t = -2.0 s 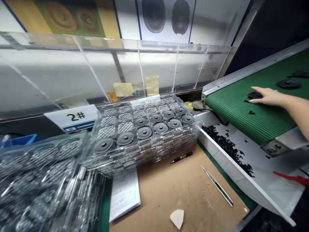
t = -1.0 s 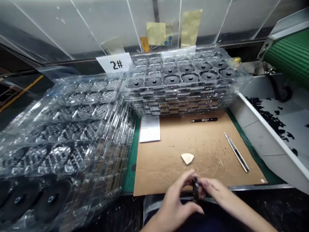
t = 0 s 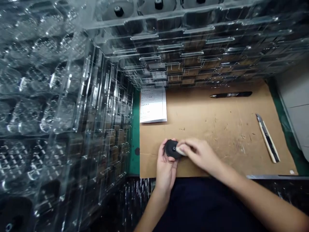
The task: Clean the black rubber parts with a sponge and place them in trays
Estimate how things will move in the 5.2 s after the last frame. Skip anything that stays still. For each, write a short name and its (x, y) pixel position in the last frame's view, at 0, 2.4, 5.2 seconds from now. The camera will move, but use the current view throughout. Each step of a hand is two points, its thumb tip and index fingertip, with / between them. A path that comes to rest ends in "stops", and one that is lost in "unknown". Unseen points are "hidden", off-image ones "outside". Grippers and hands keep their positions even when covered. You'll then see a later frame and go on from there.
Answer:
black rubber disc part: (173, 149) (192, 162) (196, 192)
cream wedge sponge: (181, 150) (194, 198) (202, 155)
left hand: (175, 155)/(167, 142) (193, 182)/(197, 157) (183, 198)/(194, 163)
right hand: (182, 152)/(176, 152) (209, 189)/(188, 188) (207, 156)/(197, 151)

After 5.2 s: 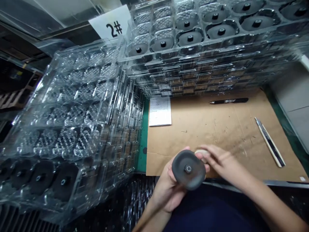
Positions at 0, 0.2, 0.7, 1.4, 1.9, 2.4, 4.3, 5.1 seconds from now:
black rubber disc part: (188, 169) (190, 170) (193, 162) (186, 171) (190, 172) (188, 172) (194, 189) (196, 179)
cream wedge sponge: (201, 152) (205, 159) (186, 176) (202, 141) (213, 148) hidden hidden (194, 162)
left hand: (176, 170)/(189, 151) (176, 171)/(190, 152) (192, 174)/(198, 157) (178, 185)/(180, 150) (180, 183)/(185, 151) (183, 175)/(185, 154) (194, 178)/(200, 170) (188, 176)/(193, 161)
right hand: (206, 153)/(198, 149) (204, 160)/(197, 157) (212, 184)/(193, 175) (206, 144)/(198, 138) (217, 153)/(209, 142) (198, 164)/(183, 160) (200, 178)/(184, 177) (203, 168)/(188, 164)

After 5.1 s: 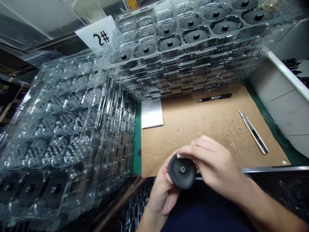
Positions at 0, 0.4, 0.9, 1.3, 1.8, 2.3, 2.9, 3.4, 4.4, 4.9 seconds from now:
black rubber disc part: (182, 171) (176, 174) (175, 167) (177, 168) (168, 162) (169, 164) (167, 167) (169, 173) (167, 159) (165, 160)
cream wedge sponge: (179, 155) (193, 152) (203, 149) (175, 151) (198, 157) (194, 148) (195, 153) (201, 146) stops
cream utility knife: (254, 132) (254, 132) (254, 132) (254, 132) (254, 132) (254, 132) (254, 132) (254, 132) (210, 156) (196, 166)
left hand: (174, 169)/(180, 155) (178, 169)/(181, 159) (160, 175)/(175, 148) (168, 176)/(177, 148) (152, 170)/(168, 147) (151, 169)/(171, 148) (158, 186)/(163, 151) (156, 188)/(166, 153) (183, 167)/(138, 155) (179, 165)/(137, 163)
right hand: (187, 159)/(172, 157) (180, 161)/(168, 157) (207, 149)/(201, 143) (182, 157)/(169, 154) (201, 155)/(195, 152) (198, 150)/(192, 143) (199, 154)/(193, 147) (220, 140)/(220, 129) (212, 158)/(203, 150) (205, 168)/(194, 155)

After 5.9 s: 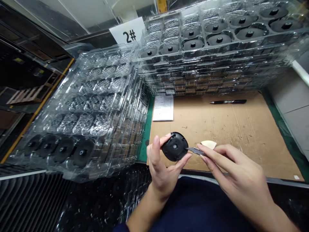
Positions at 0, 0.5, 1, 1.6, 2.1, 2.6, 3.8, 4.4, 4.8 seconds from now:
black rubber disc part: (175, 146) (184, 155) (181, 167) (198, 178) (195, 177) (194, 177) (154, 164) (90, 124) (92, 125)
cream utility knife: (203, 153) (240, 148) (275, 145) (275, 145) (275, 145) (275, 145) hidden hidden hidden
left hand: (186, 157)/(157, 141) (196, 164)/(181, 146) (185, 169)/(181, 169) (200, 187)/(197, 172) (195, 173)/(196, 177) (198, 176)/(195, 177) (157, 167)/(157, 147) (92, 127)/(85, 115) (93, 134)/(84, 121)
right hand: (208, 161)/(200, 146) (233, 149)/(229, 139) unknown

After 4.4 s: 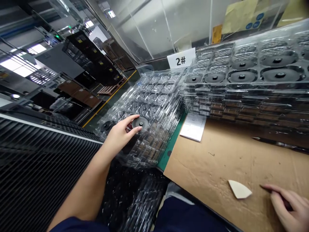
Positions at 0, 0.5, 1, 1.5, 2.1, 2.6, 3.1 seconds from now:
left hand: (141, 127)/(139, 117) (139, 132)/(137, 121) (140, 135)/(138, 123) (139, 135)/(141, 126) (138, 133)/(140, 123) stops

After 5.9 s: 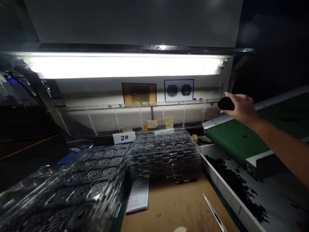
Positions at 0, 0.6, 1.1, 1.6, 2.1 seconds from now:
black rubber disc part: (226, 104) (191, 95) (184, 231) (166, 225) (154, 216)
right hand: (221, 111)/(226, 94) (189, 112)/(189, 74) outside/(180, 211) outside/(169, 211) outside/(179, 221)

